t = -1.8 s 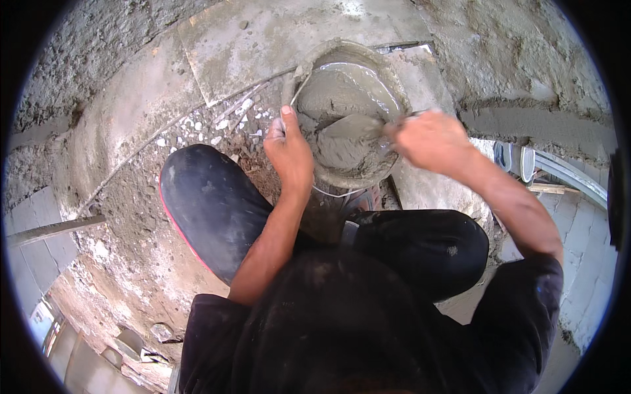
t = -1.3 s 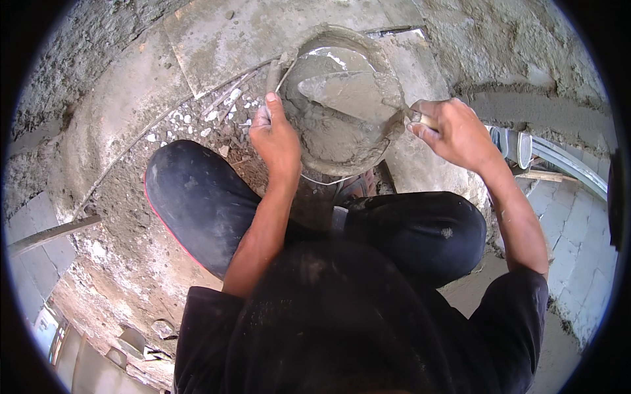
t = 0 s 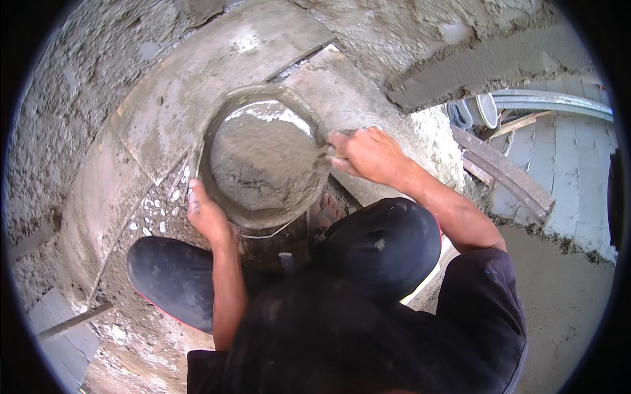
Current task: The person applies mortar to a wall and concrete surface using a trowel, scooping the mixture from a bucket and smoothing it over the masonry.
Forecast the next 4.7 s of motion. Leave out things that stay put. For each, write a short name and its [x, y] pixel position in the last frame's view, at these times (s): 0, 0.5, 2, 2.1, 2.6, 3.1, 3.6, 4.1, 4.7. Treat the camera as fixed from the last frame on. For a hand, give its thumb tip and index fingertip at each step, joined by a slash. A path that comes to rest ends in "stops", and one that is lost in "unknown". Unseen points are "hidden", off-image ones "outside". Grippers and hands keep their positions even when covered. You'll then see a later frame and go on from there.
wooden-handled masonry trowel: [301, 156] [432, 87] [292, 174] [297, 174] [283, 159] [406, 87] [385, 90] [431, 114] [290, 181]
left hand: [191, 180]/[204, 177] [186, 185]/[193, 182] [212, 174]/[230, 187] [207, 177]/[226, 189] [190, 187]/[205, 184] [190, 179]/[203, 177] [188, 183]/[199, 179] [197, 181]/[209, 180] [212, 174]/[231, 184]
right hand: [336, 159]/[340, 147] [449, 104]/[444, 111] [309, 178]/[317, 167] [321, 178]/[324, 166] [325, 169]/[329, 165] [412, 118]/[412, 114] [387, 118]/[396, 114] [418, 152]/[426, 147] [314, 189]/[318, 176]

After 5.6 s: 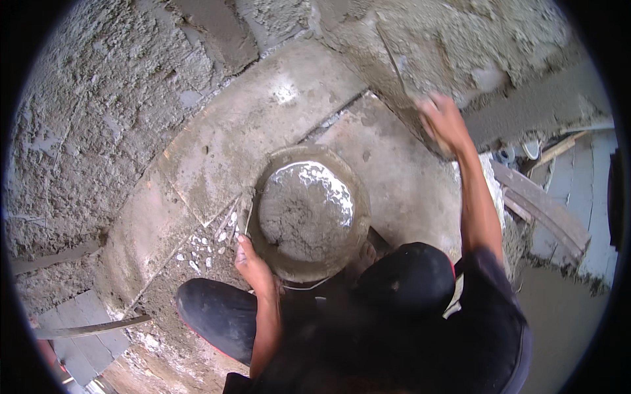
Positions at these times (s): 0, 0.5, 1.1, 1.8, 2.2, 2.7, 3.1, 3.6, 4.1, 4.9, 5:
mortar-coated bucket: [307, 213] [303, 214] [311, 210] [312, 215] [304, 216] [311, 211] [320, 210] [313, 212] stops
wooden-handled masonry trowel: [402, 84] [335, 95] [439, 113] [330, 231] [329, 212] [484, 142] [359, 163] [349, 219] [334, 161] [327, 223] [333, 231]
left hand: [240, 235]/[255, 231] [233, 237]/[246, 232] [244, 231]/[256, 226] [259, 227]/[277, 234] [243, 229]/[255, 226] [244, 229]/[253, 225] [263, 223]/[276, 221] [257, 225]/[275, 236] [243, 230]/[259, 234] [261, 227]/[273, 224] [258, 229]/[274, 230]
right hand: [413, 99]/[418, 109] [336, 120]/[349, 114] [440, 129]/[439, 142] [352, 247]/[363, 235] [364, 223]/[368, 208] [498, 176]/[502, 189] [390, 190]/[395, 179] [380, 226]/[384, 214] [366, 158]/[364, 160] [349, 224]/[355, 214] [357, 231]/[364, 220]

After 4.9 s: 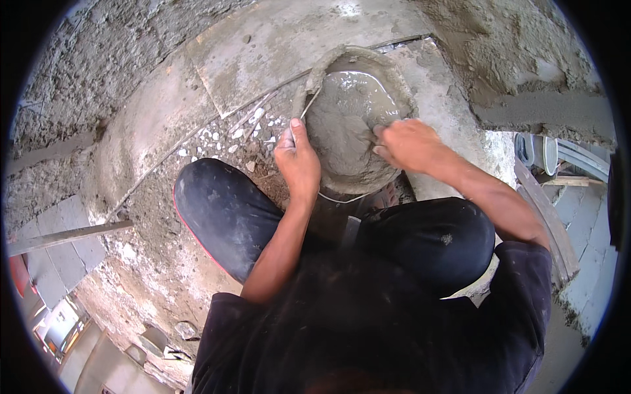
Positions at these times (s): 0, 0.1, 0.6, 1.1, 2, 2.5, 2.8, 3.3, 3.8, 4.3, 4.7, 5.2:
wooden-handled masonry trowel: [363, 138] [368, 147] [353, 97] outside outside outside [411, 67] [389, 116] [393, 139] [332, 40] outside [377, 133]
left hand: [295, 121]/[305, 124] [292, 121]/[306, 130] [276, 123]/[292, 131] [279, 121]/[295, 137] [285, 121]/[300, 136] [280, 125]/[295, 135] [300, 126]/[304, 142] [307, 119]/[314, 134] [286, 119]/[304, 142] [267, 132]/[285, 155] [279, 127]/[292, 153] [305, 120]/[320, 140]
right hand: [387, 145]/[393, 138] [394, 153]/[402, 146] [402, 115]/[403, 99] [454, 15]/[460, 26] [502, 24]/[512, 29] outside/[417, 4] [451, 87]/[461, 85] [421, 130]/[428, 129] [423, 158]/[433, 151] [373, 42]/[373, 44] outside [399, 144]/[405, 133]

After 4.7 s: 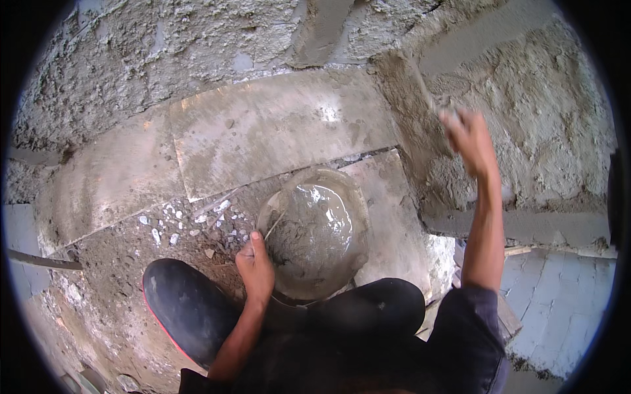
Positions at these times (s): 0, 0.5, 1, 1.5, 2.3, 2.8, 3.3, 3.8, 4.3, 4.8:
mortar-coated bucket: [313, 233] [318, 240] [320, 241] [320, 237] [316, 237] [315, 238] [315, 239] [249, 185] [217, 152] [204, 152]
wooden-handled masonry trowel: [426, 94] [336, 244] [349, 227] [421, 70] [421, 64] [408, 108] [377, 217] [343, 148] [295, 102] [279, 191]
left hand: [254, 233]/[261, 257] [280, 234]/[288, 250] [262, 229]/[269, 249] [259, 238]/[268, 254] [263, 237]/[273, 253] [271, 237]/[273, 251] [277, 230]/[274, 236] [177, 156]/[191, 166] [172, 144]/[182, 157] [198, 141]/[205, 154]
right hand: [441, 119]/[448, 132] [355, 256]/[361, 246] [377, 248]/[389, 237] [418, 80]/[418, 86] [430, 88]/[441, 87] [416, 122]/[416, 133] [380, 212]/[374, 214] [348, 154]/[346, 154] [339, 101]/[348, 87] [283, 198]/[299, 190]

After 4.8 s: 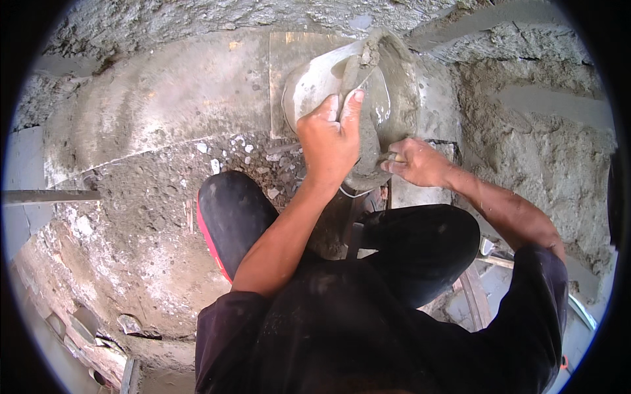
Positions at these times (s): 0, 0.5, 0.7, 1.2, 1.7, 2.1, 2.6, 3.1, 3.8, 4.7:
mortar-coated bucket: [355, 106] [386, 100] [397, 104] [384, 115] [379, 97] [377, 98] [378, 94] [339, 92] [400, 105] [350, 91]
wooden-handled masonry trowel: [380, 156] [403, 124] [412, 60] [398, 57] [381, 113] [421, 69] [397, 125] [452, 120] [405, 78] [464, 118]
left hand: [358, 95]/[348, 106] [350, 67]/[336, 78] [372, 66]/[350, 80] [366, 76]/[347, 80] [335, 54]/[326, 75] [335, 55]/[326, 78] [336, 49]/[327, 73] [266, 51]/[268, 67] [373, 63]/[355, 67] [283, 47]/[284, 64]
right hand: [387, 165]/[396, 160] [436, 135]/[442, 129] [426, 93]/[433, 83] [407, 87]/[414, 77] [403, 119]/[412, 112] [457, 97]/[463, 86] [419, 143]/[425, 135] [478, 131]/[471, 129] [428, 102]/[432, 91] [497, 144]/[489, 138]

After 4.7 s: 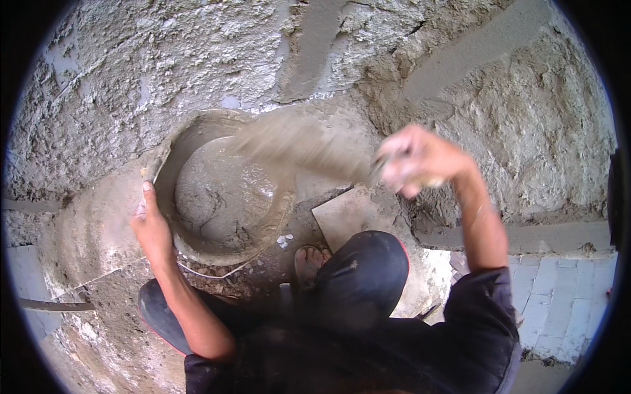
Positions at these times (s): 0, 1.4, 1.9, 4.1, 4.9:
mortar-coated bucket: [225, 187] [238, 184] [233, 183] [239, 183] [227, 182]
wooden-handled masonry trowel: [335, 160] [285, 187] [481, 56] [275, 208] [411, 90]
left hand: [149, 181]/[165, 188] [162, 174]/[172, 182] [157, 174]/[174, 190] [177, 168]/[189, 187] [155, 175]/[169, 198]
right hand: [389, 165]/[383, 162] [323, 195]/[331, 177] [490, 74]/[486, 82] [304, 207]/[316, 195] [431, 102]/[433, 115]

